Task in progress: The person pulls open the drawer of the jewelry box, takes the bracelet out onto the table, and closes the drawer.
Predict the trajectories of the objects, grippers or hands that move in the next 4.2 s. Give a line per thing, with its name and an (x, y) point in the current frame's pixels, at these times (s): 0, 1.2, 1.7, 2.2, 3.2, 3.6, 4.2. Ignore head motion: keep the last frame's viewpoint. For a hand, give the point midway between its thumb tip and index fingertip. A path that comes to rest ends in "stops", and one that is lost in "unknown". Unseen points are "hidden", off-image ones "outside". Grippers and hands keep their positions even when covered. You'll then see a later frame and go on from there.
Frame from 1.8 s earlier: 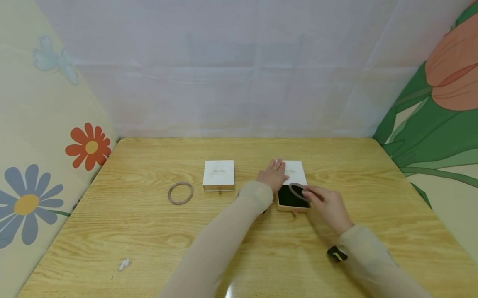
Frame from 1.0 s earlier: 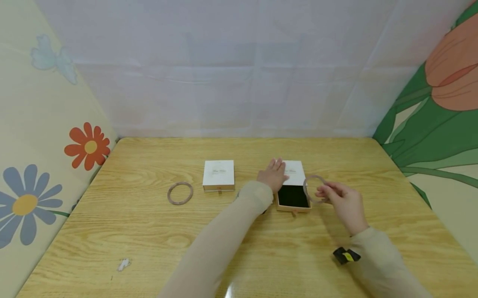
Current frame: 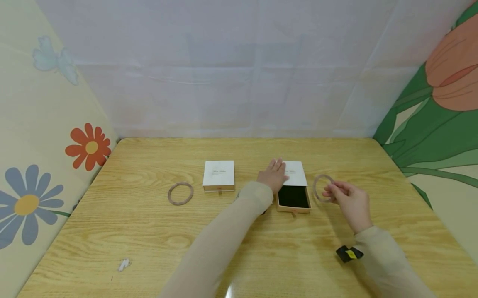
right hand: (334, 184) (334, 185) (336, 186) (338, 186) (341, 188) stops

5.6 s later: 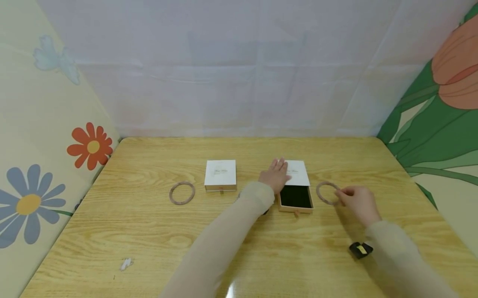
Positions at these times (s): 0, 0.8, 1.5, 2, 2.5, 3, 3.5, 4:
right hand: (341, 196) (330, 206) (319, 212) (312, 216) (305, 219) (301, 220) stops

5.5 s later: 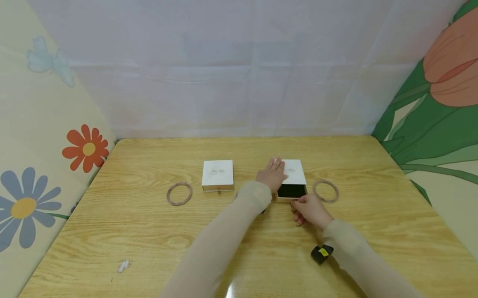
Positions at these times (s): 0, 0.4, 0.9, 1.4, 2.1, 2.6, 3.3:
right hand: (295, 211) (294, 208) (294, 205) (294, 204) (293, 201) (292, 199) (292, 196)

